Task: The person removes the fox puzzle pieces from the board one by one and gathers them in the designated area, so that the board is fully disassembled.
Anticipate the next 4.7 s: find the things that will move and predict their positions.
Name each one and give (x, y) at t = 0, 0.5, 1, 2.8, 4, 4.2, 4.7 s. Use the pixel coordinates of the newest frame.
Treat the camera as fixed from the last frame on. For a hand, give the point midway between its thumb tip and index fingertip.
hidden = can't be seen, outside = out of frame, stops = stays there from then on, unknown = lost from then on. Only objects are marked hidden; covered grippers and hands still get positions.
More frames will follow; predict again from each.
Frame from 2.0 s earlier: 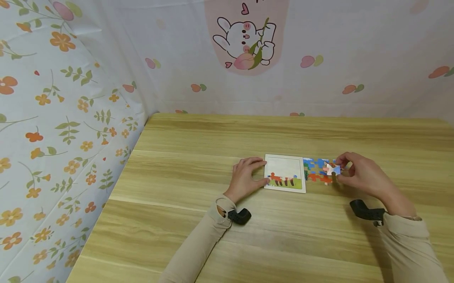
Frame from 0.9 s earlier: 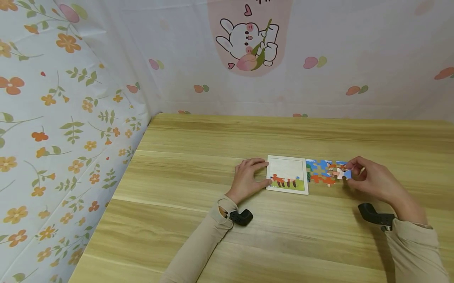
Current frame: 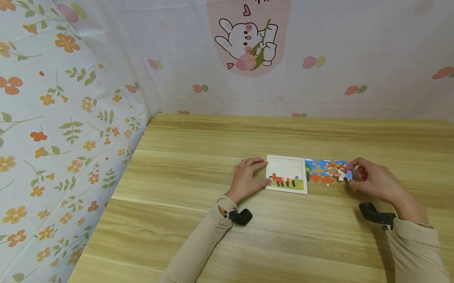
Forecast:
right hand: (353, 178) (353, 179) (353, 180) (352, 182) (353, 181) (353, 180) (336, 177)

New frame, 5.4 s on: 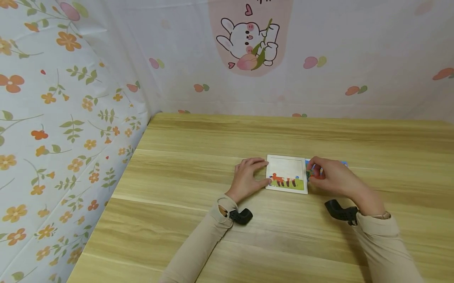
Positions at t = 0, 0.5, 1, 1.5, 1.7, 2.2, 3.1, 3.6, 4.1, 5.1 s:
right hand: (314, 175) (299, 178) (288, 179) (280, 180) stops

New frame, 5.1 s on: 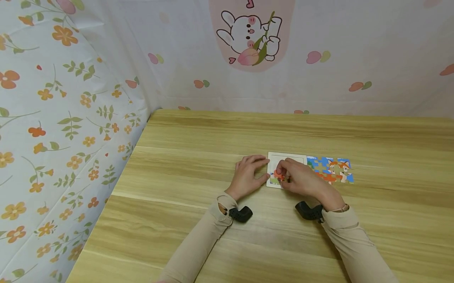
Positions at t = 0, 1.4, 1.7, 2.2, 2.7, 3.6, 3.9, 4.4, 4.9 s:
right hand: (283, 180) (282, 180) (282, 181) (281, 181) (281, 180) (284, 176) (285, 175) (289, 175) (292, 175)

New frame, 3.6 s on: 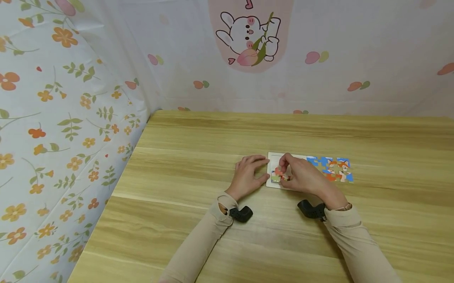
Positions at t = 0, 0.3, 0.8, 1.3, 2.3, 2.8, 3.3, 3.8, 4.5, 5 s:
orange and green corner puzzle piece: (277, 175) (278, 175) (280, 175) (283, 173) (290, 175) (294, 176) (300, 177) (307, 179) (316, 184) (316, 186)
right hand: (284, 175) (285, 175) (289, 175) (292, 174) (300, 178) (304, 179) (312, 180) (320, 183) (328, 188) (327, 191)

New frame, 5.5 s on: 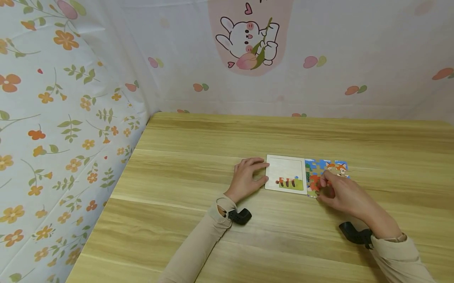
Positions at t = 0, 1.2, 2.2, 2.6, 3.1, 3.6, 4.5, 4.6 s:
right hand: (324, 194) (326, 196) (296, 185) (290, 184) stops

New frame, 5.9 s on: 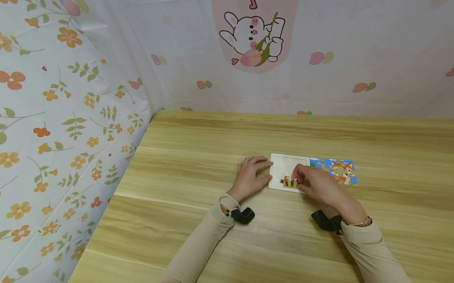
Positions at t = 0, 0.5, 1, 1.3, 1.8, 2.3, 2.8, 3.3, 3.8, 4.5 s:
green fox-legs puzzle piece: (290, 182) (290, 183) (290, 183) (290, 182) (289, 182) (289, 182) (296, 183) (300, 183) (303, 184) (312, 184)
right hand: (299, 183) (300, 184) (300, 184) (301, 184) (301, 183) (300, 182) (307, 183) (312, 183) (314, 184) (324, 184)

